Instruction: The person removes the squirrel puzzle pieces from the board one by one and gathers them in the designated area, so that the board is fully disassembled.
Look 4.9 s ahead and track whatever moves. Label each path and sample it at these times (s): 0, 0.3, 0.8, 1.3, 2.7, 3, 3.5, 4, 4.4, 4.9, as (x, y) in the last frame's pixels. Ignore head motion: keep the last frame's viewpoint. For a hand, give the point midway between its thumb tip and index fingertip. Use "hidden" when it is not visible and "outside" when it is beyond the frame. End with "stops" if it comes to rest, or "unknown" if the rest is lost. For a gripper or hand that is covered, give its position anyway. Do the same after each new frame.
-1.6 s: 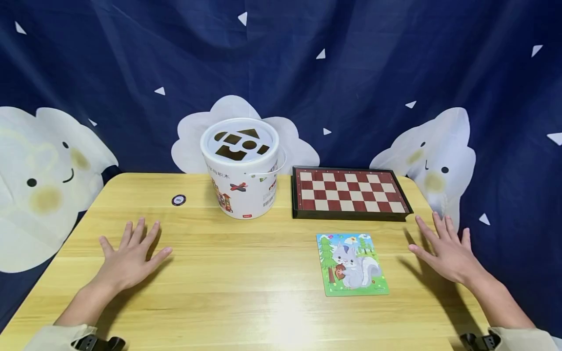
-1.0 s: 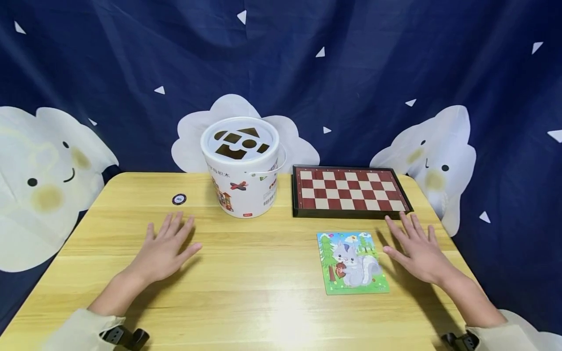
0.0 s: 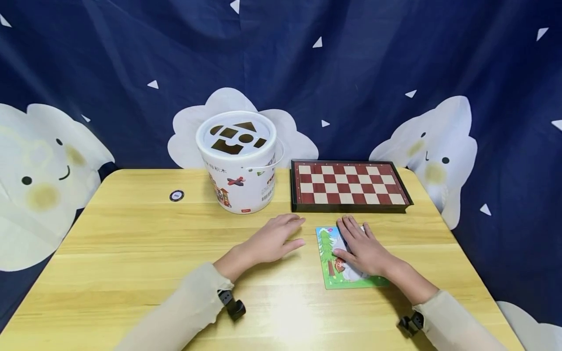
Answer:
green treetop and sky puzzle piece: (327, 238) (327, 238) (327, 238) (327, 238) (328, 238) (327, 236) (318, 231) (289, 234) (261, 234) (221, 235)
left hand: (304, 231) (315, 230) (321, 234) (323, 235) (324, 232) (323, 228) (311, 222) (283, 226) (255, 226) (213, 226)

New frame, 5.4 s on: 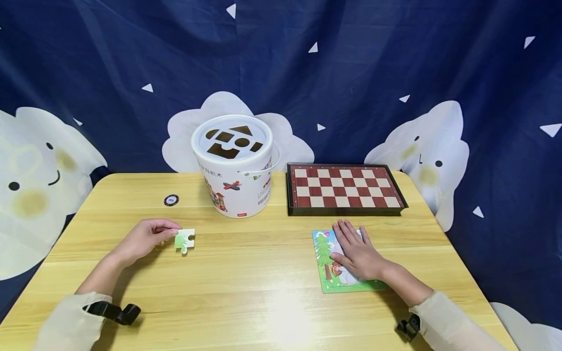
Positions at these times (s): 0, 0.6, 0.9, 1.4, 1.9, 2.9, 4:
left hand: (175, 231) (173, 232) (173, 232) (207, 231) (268, 231) (329, 240) (332, 242)
right hand: (332, 240) (332, 240) (332, 241) (339, 237) (350, 242) stops

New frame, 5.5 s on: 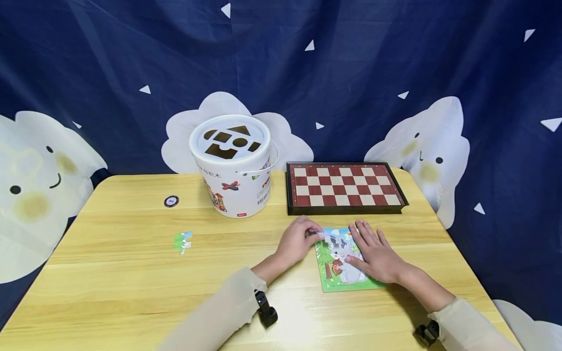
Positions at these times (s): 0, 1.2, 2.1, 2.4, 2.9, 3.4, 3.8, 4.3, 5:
blue sky and squirrel ear puzzle piece: (334, 236) (239, 232) (226, 236) stops
left hand: (321, 235) (225, 234) (214, 236) (238, 236) (296, 235) (340, 240) (350, 241) (353, 245) (354, 246)
right hand: (348, 242) (348, 242) (348, 242) (348, 242) (357, 240) (362, 244) (362, 245) unknown

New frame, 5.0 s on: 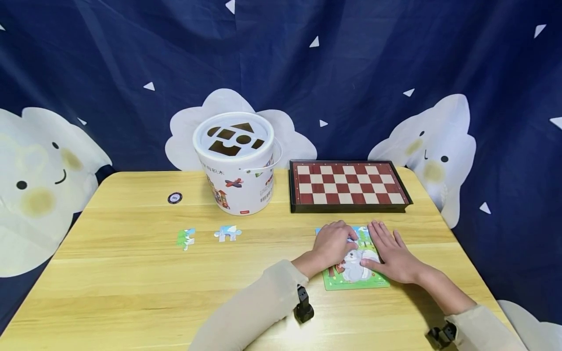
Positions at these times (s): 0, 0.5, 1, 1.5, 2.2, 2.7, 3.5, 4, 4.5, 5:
blue and green corner puzzle piece: (363, 237) (363, 236) (363, 236) (363, 236) (362, 236) (362, 236) (335, 231) (301, 227) (274, 229) (272, 230)
left hand: (357, 244) (357, 243) (358, 245) (358, 243) (359, 248) (359, 246) (331, 236) (295, 234) (268, 235) (265, 236)

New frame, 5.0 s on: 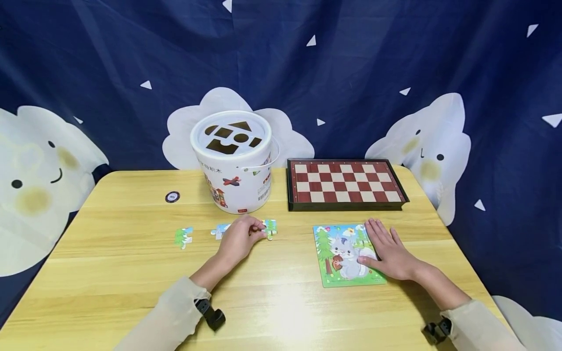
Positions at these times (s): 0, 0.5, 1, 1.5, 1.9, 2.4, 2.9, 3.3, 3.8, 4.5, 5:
left hand: (263, 234) (272, 232) (313, 242) (327, 250) (328, 253) (328, 252) (328, 252) (327, 252) (327, 250) stops
right hand: (362, 240) (361, 240) (355, 242) (340, 252) stops

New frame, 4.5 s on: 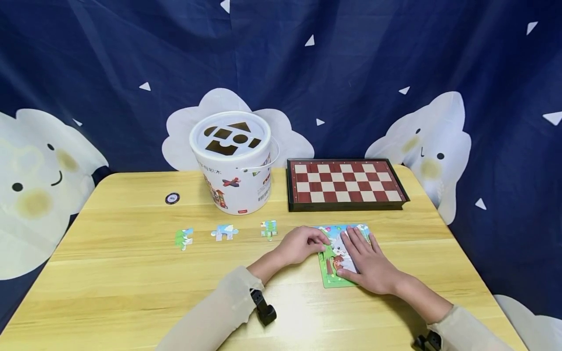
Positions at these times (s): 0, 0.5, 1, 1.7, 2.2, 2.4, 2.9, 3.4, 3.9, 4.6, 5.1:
green tree and squirrel cheek puzzle piece: (331, 252) (331, 250) (331, 251) (314, 249) (260, 254) (229, 257) (187, 265) (179, 264) stops
left hand: (327, 247) (327, 247) (327, 246) (306, 242) (252, 247) (221, 250) (178, 259) (170, 259) (172, 256) (246, 242) (311, 238)

